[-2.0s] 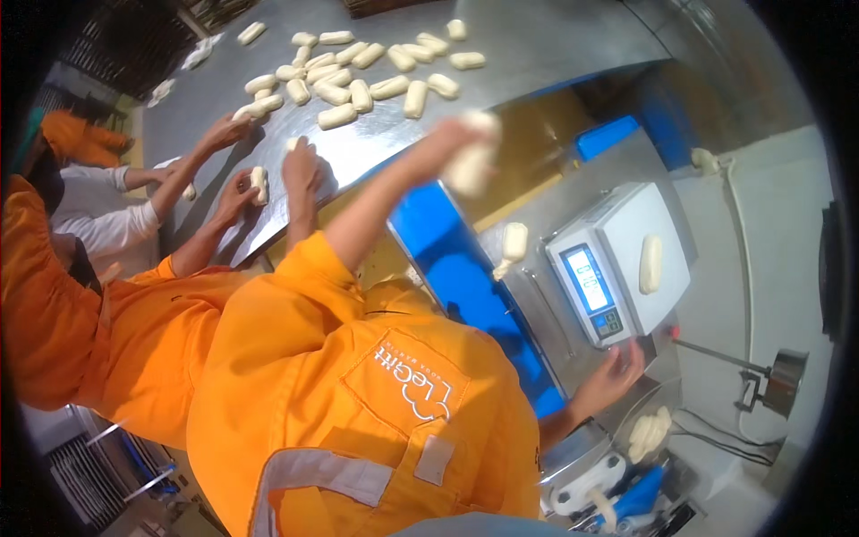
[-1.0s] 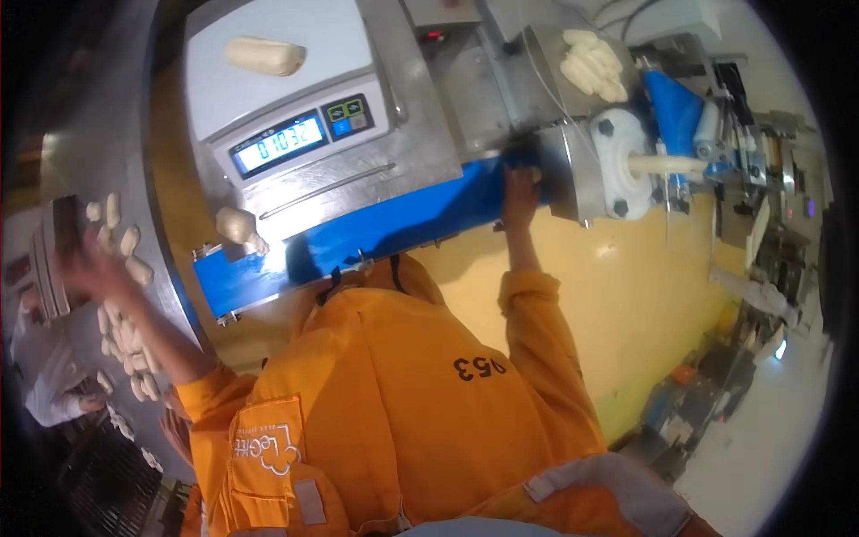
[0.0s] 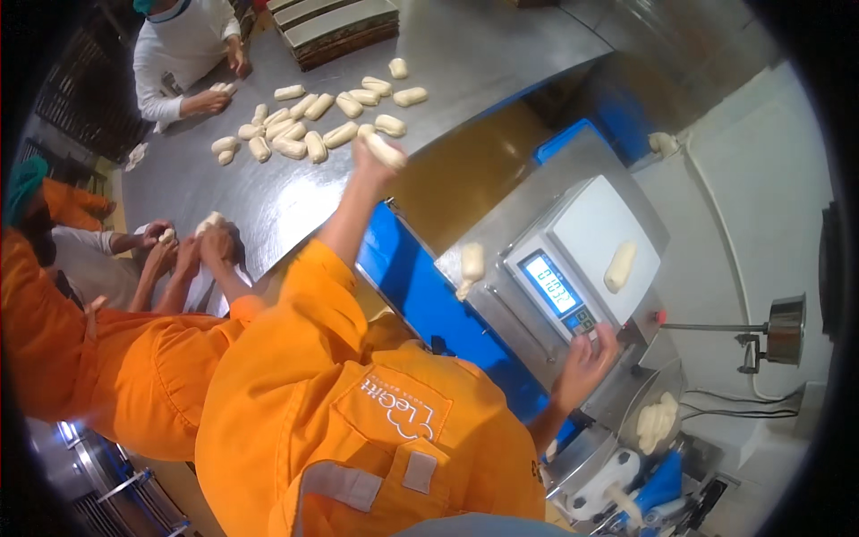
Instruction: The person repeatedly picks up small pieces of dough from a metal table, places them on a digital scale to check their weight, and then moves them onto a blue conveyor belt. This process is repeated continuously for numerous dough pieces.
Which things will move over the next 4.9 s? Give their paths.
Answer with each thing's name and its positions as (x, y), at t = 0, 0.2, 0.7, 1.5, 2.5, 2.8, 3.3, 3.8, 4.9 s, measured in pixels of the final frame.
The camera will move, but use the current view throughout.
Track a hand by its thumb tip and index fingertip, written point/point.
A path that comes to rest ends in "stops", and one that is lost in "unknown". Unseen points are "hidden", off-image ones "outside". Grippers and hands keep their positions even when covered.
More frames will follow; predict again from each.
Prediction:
pale dough roll: (384, 149) (359, 141) stops
pale dough roll: (620, 266) (620, 266) (620, 266) (526, 198) (415, 222) hidden hidden hidden hidden
pale dough roll: hidden hidden (549, 438) (649, 380) (619, 242) (607, 237) (347, 172) (315, 162) (315, 162)
pale dough roll: hidden hidden hidden hidden (555, 421) (548, 411) (631, 395) (591, 221) (405, 163)
left hand: (369, 126)/(391, 129) (292, 53)/(311, 54) (536, 145)/(549, 122) (526, 178)/(533, 174) (596, 205)/(623, 200) (594, 214)/(617, 220) (335, 145)/(343, 143) (233, 107)/(233, 127) (409, 153)/(414, 155)
right hand: (583, 341)/(600, 330) (585, 362)/(598, 351) (532, 417)/(545, 413) (644, 379)/(658, 380) (522, 432)/(547, 432) (539, 421)/(555, 409) (629, 400)/(651, 398) (590, 347)/(600, 335) (621, 410)/(632, 409)

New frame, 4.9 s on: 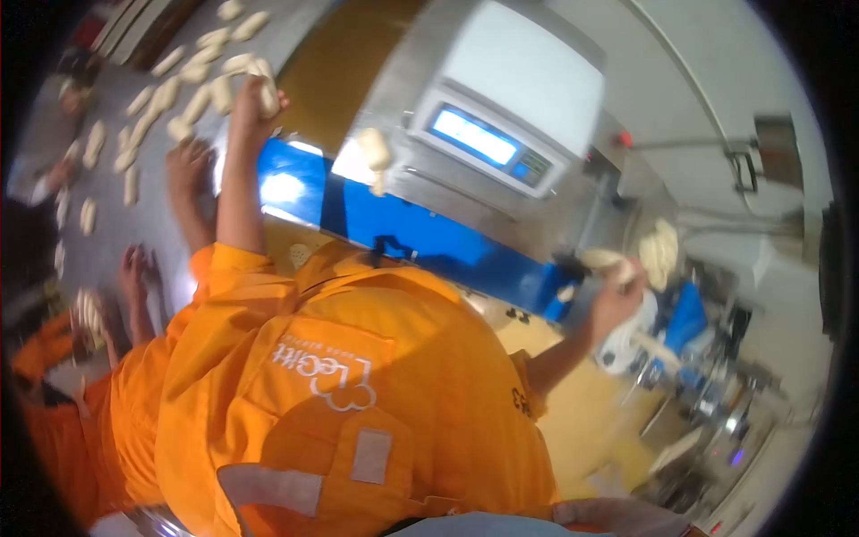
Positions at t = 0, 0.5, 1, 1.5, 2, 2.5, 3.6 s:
pale dough roll: (264, 87) (181, 129) hidden hidden hidden hidden hidden
pale dough roll: (607, 262) (521, 70) (521, 70) (366, 25) (272, 84) (204, 149) (204, 149)
pale dough roll: hidden hidden (557, 285) (584, 277) (542, 86) (542, 86) (310, 91)
pale dough roll: hidden hidden hidden hidden hidden (559, 286) (655, 171)
left hand: (260, 75)/(270, 75) (145, 126)/(134, 139) (514, 49)/(558, 37) (347, 15)/(370, 2) (178, 121)/(187, 127) (352, 44)/(309, 10) (291, 59)/(330, 58)
right hand: (616, 262)/(629, 258) (542, 197)/(551, 181) (533, 280)/(541, 264) (604, 279)/(607, 275) (557, 175)/(558, 158) (534, 279)/(546, 292) (634, 196)/(661, 193)

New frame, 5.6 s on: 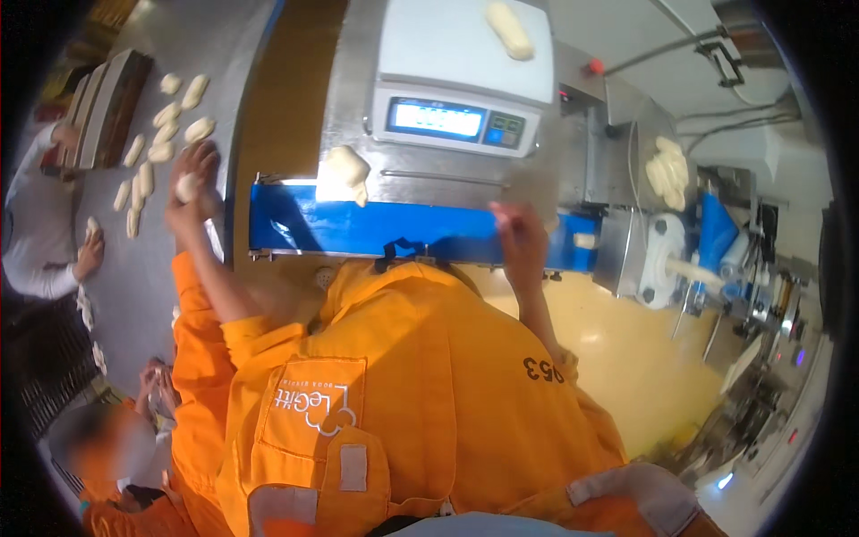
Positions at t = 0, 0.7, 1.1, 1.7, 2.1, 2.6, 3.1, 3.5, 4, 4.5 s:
pale dough roll: (510, 30) (510, 30) (537, 52) (337, 184) (347, 177) (350, 181) (282, 196) (222, 214) hidden hidden
pale dough roll: (584, 240) (584, 240) (554, 238) (496, 248) (487, 241) (480, 234) (474, 230) (583, 196) (512, 40) (516, 50)
pale dough roll: hidden hidden hidden (521, 237) (521, 237) (521, 237) (521, 237) (521, 237) (521, 237) (498, 244)
left hand: (206, 165)/(198, 149) (283, 69)/(258, 45) (529, 46)/(546, 39) (329, 148)/(342, 146) (358, 153)/(365, 150) (357, 144)/(356, 151) (202, 173)/(170, 177) (311, 81)/(266, 55) (353, 76)/(327, 40) (484, 46)/(517, 36)
right hand: (502, 220)/(499, 211) (531, 236)/(551, 238) (550, 244)/(566, 237) (370, 202)/(372, 180) (386, 254)/(383, 249) (400, 218)/(403, 197) (464, 241)/(485, 224) (598, 198)/(602, 179) (520, 245)/(527, 235) (497, 249)/(507, 229)

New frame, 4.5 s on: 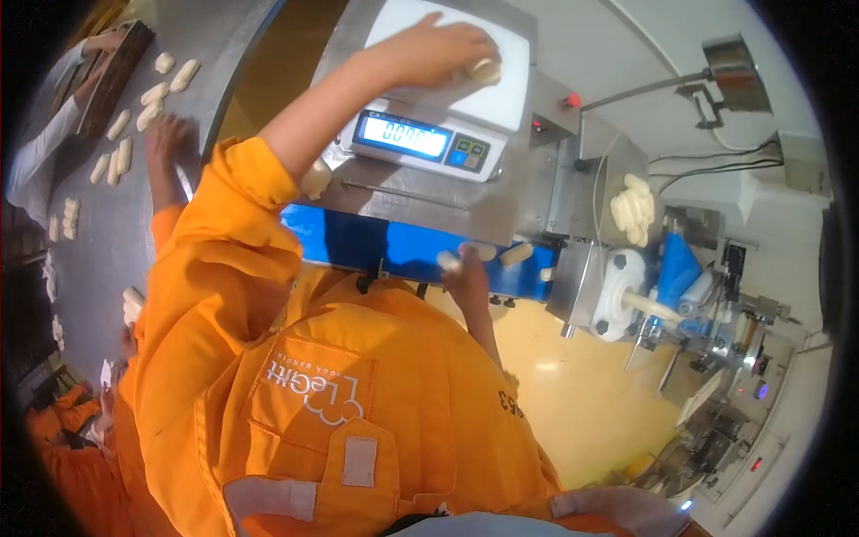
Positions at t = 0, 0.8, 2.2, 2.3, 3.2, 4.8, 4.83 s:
pale dough roll: (483, 70) (203, 117) hidden hidden hidden hidden hidden
pale dough roll: (450, 262) (460, 55) (231, 116) (260, 143) (316, 181) hidden hidden
pale dough roll: (483, 251) (483, 251) (483, 251) (483, 251) (483, 251) (168, 95) (152, 122)
left hand: (453, 65)/(487, 56) (184, 106)/(199, 97) (233, 91)/(253, 77) (263, 118)/(277, 111) (314, 148)/(336, 151) (167, 83)/(183, 68) (139, 110)/(154, 97)
right hand: (449, 267)/(461, 248) (414, 219)/(419, 198) (353, 192)/(361, 177) (325, 204)/(334, 188) (349, 190)/(345, 179) (457, 213)/(468, 195) (440, 233)/(445, 218)

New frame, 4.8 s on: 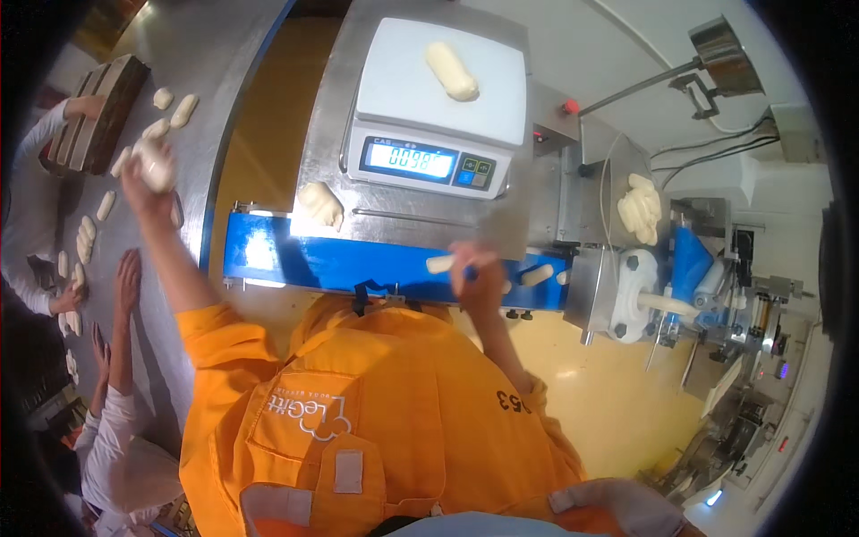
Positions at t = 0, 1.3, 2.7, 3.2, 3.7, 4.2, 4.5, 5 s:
pale dough roll: (452, 71) (93, 241) hidden hidden hidden hidden hidden hidden
pale dough roll: (440, 264) (440, 264) (128, 245) (138, 232) stops
pale dough roll: hidden (459, 279) (402, 68) (422, 80) (210, 170) (297, 221) (306, 216) (303, 213)
pale dough roll: (537, 275) (537, 275) (537, 275) (505, 262) (427, 56) stops
left hand: (140, 152)/(154, 139) (117, 194)/(93, 190) (139, 176)/(120, 163) (395, 73)/(435, 68) (187, 172)/(207, 127) (304, 203)/(310, 195) (321, 199)/(327, 191) (309, 190)/(328, 174)
right hand: (451, 252)/(454, 237) (431, 285)/(423, 268) (441, 286)/(438, 277) (484, 286)/(485, 269) (462, 147)/(474, 125) (335, 225)/(340, 209) (350, 245)/(351, 235) (360, 212)/(352, 205)

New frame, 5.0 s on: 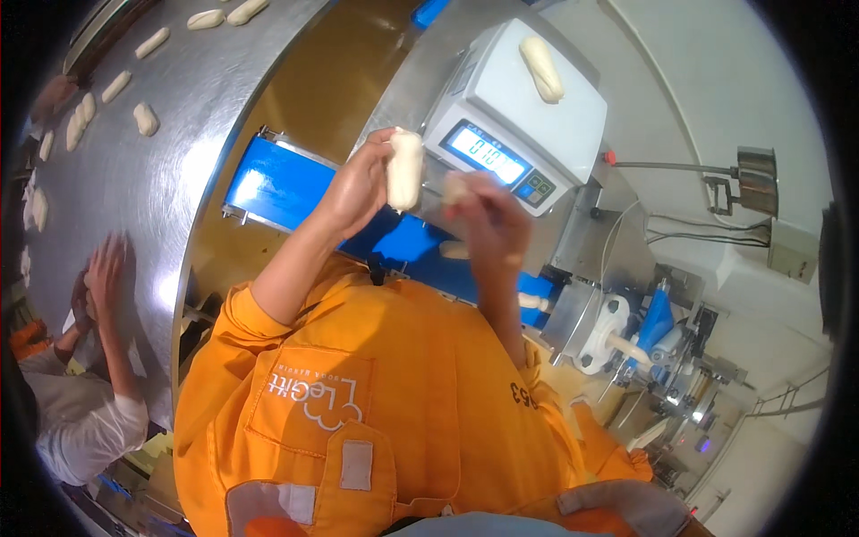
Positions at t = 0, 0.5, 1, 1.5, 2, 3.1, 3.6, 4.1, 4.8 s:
pale dough roll: (404, 169) (250, 131) (341, 163) stops
pale dough roll: (541, 68) (541, 68) (541, 68) outside hidden hidden hidden hidden hidden
pale dough roll: (456, 250) (456, 250) (456, 250) (468, 260) hidden (239, 23) hidden hidden hidden
pale dough roll: (583, 301) (583, 301) (583, 301) (583, 301) (583, 301) (583, 301) (583, 301) (605, 104) (355, 154)
pale dough roll: (532, 302) (532, 302) (532, 302) (532, 302) (532, 302) (532, 302) (532, 302) (594, 111) (551, 93)
left hand: (388, 144)/(409, 135) (242, 143)/(238, 120) (454, 60)/(487, 36) outside (174, 92)/(172, 56) (216, 35)/(224, 13) (482, 54)/(527, 43) (475, 17)/(486, 0) (374, 160)/(378, 141)
right hand: (459, 193)/(449, 182) (426, 287)/(415, 273) (440, 255)/(441, 237) (495, 272)/(516, 249) (429, 271)/(426, 254) (509, 241)/(524, 225) (446, 279)/(444, 266) (600, 176)/(623, 171) (385, 201)/(387, 199)

